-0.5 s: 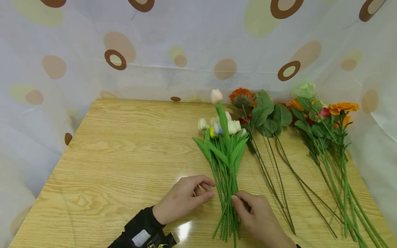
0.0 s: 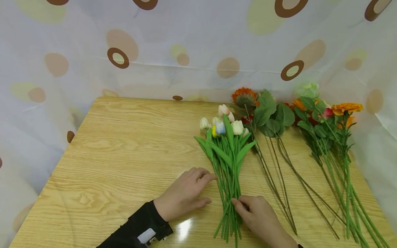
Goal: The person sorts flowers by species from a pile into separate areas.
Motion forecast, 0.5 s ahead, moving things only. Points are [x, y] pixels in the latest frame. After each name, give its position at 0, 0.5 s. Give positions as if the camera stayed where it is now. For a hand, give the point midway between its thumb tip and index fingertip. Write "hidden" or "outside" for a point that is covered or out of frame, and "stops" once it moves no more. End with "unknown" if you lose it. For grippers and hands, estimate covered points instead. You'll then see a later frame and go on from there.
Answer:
left hand: [220, 188] [238, 190]
right hand: [239, 204] [259, 205]

